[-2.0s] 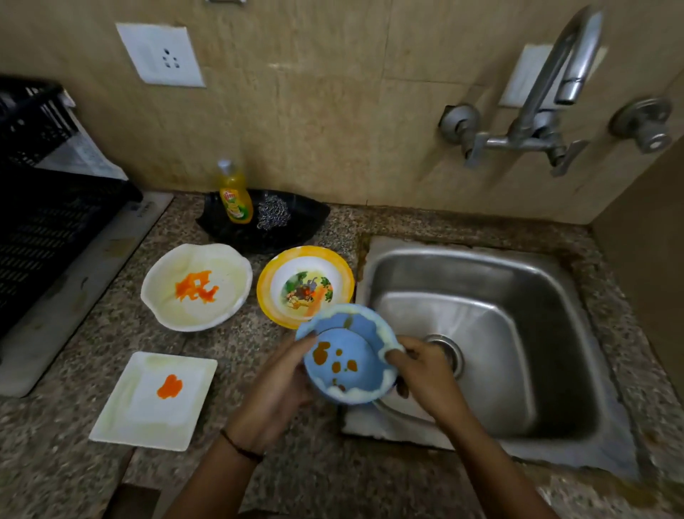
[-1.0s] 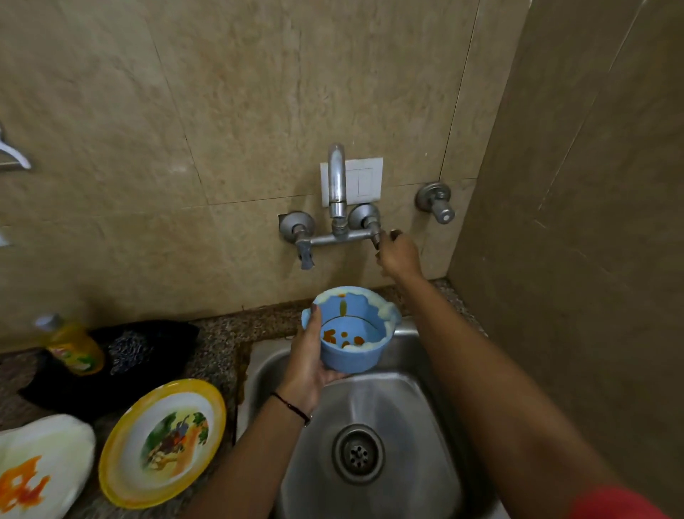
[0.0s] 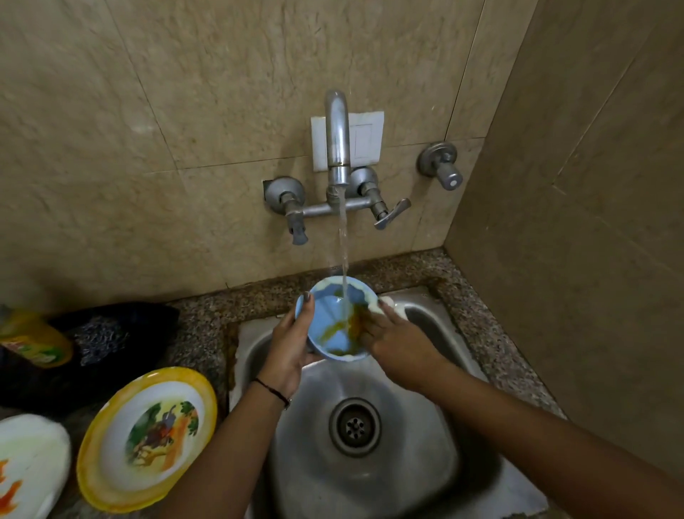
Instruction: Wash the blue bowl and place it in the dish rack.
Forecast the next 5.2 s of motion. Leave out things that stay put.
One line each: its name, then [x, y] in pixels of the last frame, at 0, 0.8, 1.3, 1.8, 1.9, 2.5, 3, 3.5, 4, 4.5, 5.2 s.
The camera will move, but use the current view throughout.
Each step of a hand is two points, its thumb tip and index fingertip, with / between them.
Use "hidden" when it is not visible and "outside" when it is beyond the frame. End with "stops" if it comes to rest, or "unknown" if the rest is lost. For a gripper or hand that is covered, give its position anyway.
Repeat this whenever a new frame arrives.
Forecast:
blue plastic bowl: [341, 318] [347, 333] [348, 331] [326, 317] [323, 326] [335, 341] [332, 352] [349, 350] [343, 369] [335, 319] [333, 318]
left hand: [313, 294]/[324, 298] [314, 308]/[336, 320] [311, 308]/[331, 330] [324, 329]/[317, 324] [305, 335]/[311, 329] [308, 321]/[323, 337] [314, 319]/[317, 336] [312, 325]/[341, 342] [318, 332]/[321, 343] [305, 304]/[333, 307] [293, 304]/[332, 310]
right hand: [382, 356]/[369, 344] [325, 344]/[329, 347] [308, 347]/[300, 334] [320, 368]/[308, 364] [331, 375]/[309, 365] [315, 383]/[303, 367] [369, 333]/[355, 330] [331, 386]/[322, 365] [345, 329]/[337, 339] [325, 294]/[315, 313] [319, 330]/[321, 328]

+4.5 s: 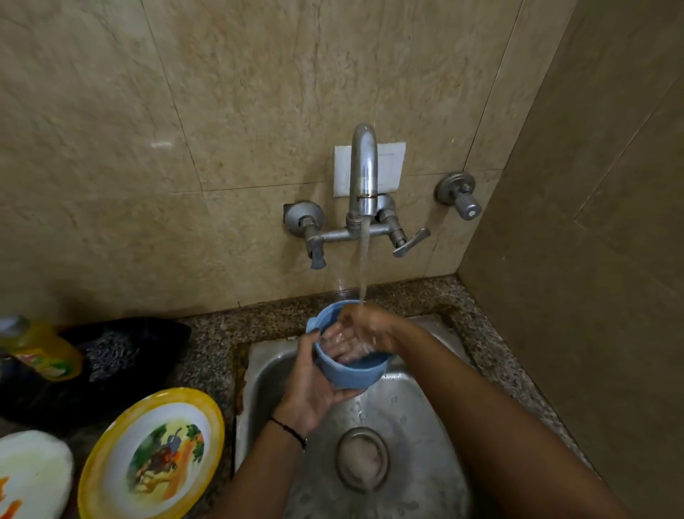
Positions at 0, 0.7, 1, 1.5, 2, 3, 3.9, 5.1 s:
blue plastic bowl: [349, 346] [348, 344] [362, 333] [389, 333] [365, 330] [346, 365] [338, 358] [318, 342]
left hand: [320, 329]/[348, 333] [308, 328]/[346, 336] [319, 329]/[351, 331] [346, 312]/[383, 325] [334, 311]/[351, 320] [316, 339]/[335, 352] [312, 329]/[323, 329] [328, 352]/[313, 322]
right hand: [341, 320]/[330, 339] [334, 358]/[335, 354] [325, 361]/[316, 330] [363, 307]/[370, 326] [377, 375]/[372, 375] [331, 372]/[332, 371] [348, 404]/[339, 396] [347, 336]/[343, 335]

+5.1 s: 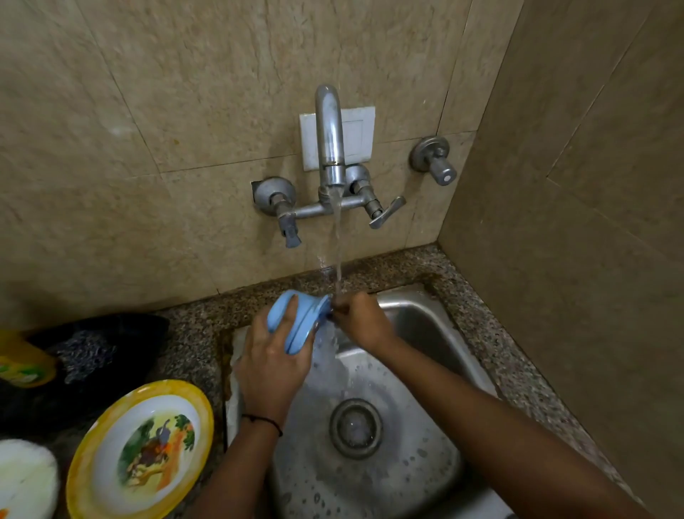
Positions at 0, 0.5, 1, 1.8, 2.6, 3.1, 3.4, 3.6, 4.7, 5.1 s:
blue plastic bowl: [299, 321] [294, 340] [350, 338] [339, 328] [320, 315] [334, 310] [331, 327] [329, 327] [322, 295] [354, 315]
left hand: [310, 330]/[293, 302] [271, 315]/[271, 317] [325, 303]/[330, 310] [308, 306]/[311, 309] [299, 326]/[301, 317] [304, 307]/[319, 312] [303, 320]/[315, 322] [298, 314]/[323, 319] [316, 312]/[329, 298] [333, 323]/[349, 314]
right hand: [329, 313]/[326, 312] [316, 300]/[314, 302] [332, 288]/[331, 285] [318, 289]/[319, 288] [337, 286]/[350, 291] [304, 335]/[296, 318] [359, 366]/[345, 348] [344, 369]/[323, 346] [317, 306]/[319, 284] [349, 266]/[349, 289]

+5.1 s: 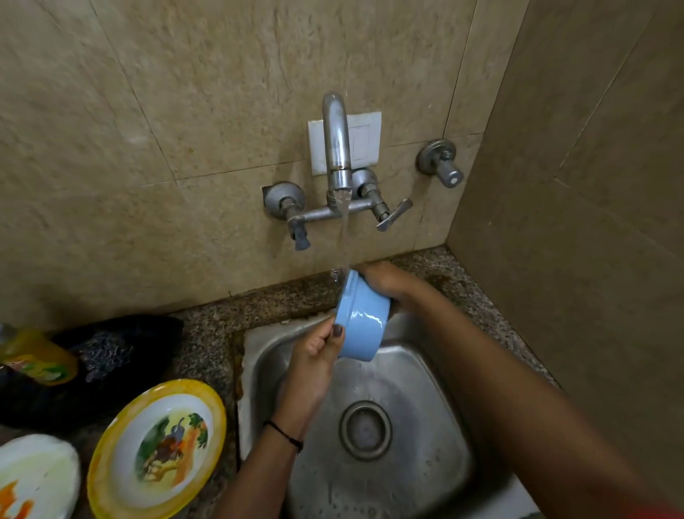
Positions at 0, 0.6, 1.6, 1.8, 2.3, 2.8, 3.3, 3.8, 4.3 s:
blue plastic bowl: [362, 316] [338, 324] [350, 338] [336, 338] [351, 324] [342, 328] [328, 322] [341, 326] [354, 294]
left hand: [341, 323]/[357, 315] [330, 313]/[345, 307] [333, 302]/[353, 312] [320, 295]/[342, 305] [316, 306]/[336, 303] [301, 322]/[325, 315] [286, 317]/[311, 310] [316, 305]/[333, 310] [353, 287]/[351, 279]
right hand: [357, 268]/[357, 290] [344, 305]/[341, 295] [345, 290]/[344, 308] [341, 320]/[331, 298] [360, 281]/[351, 295] [333, 326]/[335, 295] [329, 296]/[330, 270] [330, 294]/[325, 285] [377, 312]/[359, 343]

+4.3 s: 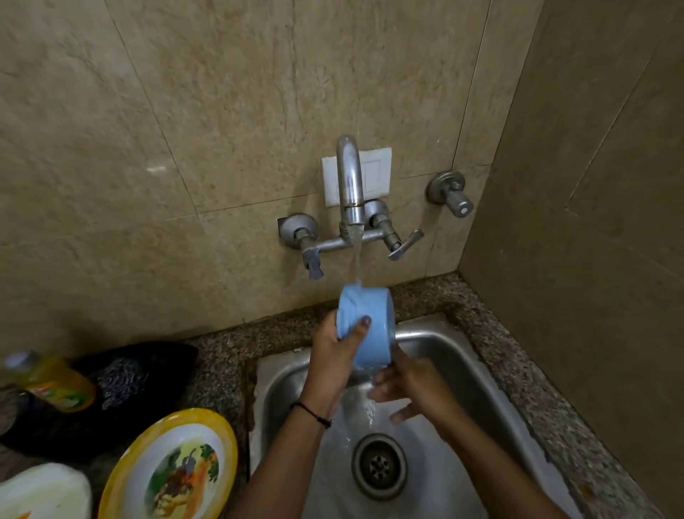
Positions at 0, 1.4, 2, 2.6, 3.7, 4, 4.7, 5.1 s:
blue plastic bowl: [367, 324] [353, 345] [366, 354] [369, 364] [350, 427] [379, 457] outside outside
left hand: [366, 316]/[363, 309] [351, 384]/[354, 385] [315, 325]/[348, 333] [340, 353]/[342, 341] [314, 432]/[324, 412] [336, 438]/[349, 428] outside outside
right hand: [390, 342]/[372, 374] [370, 389]/[367, 388] [410, 326]/[380, 327] [395, 245]/[404, 242] [369, 504]/[346, 502] [419, 438]/[401, 432] outside/[65, 358] outside

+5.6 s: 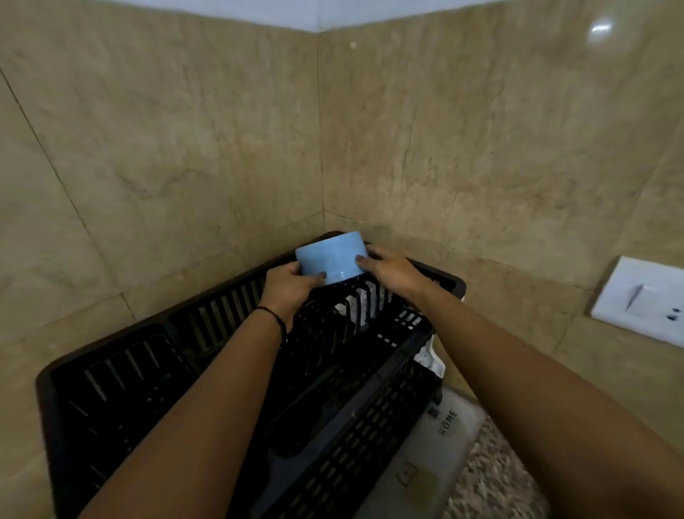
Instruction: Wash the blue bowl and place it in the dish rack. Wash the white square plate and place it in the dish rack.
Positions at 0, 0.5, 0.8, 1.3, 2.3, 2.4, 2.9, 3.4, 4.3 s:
blue plastic bowl: [332, 258] [343, 265] [338, 283] [338, 283] hidden hidden hidden hidden hidden
left hand: [326, 279]/[317, 273] [340, 264]/[330, 262] [467, 436]/[468, 417] outside unknown
right hand: [355, 255]/[356, 251] [374, 245]/[370, 240] [555, 457]/[528, 460] outside unknown

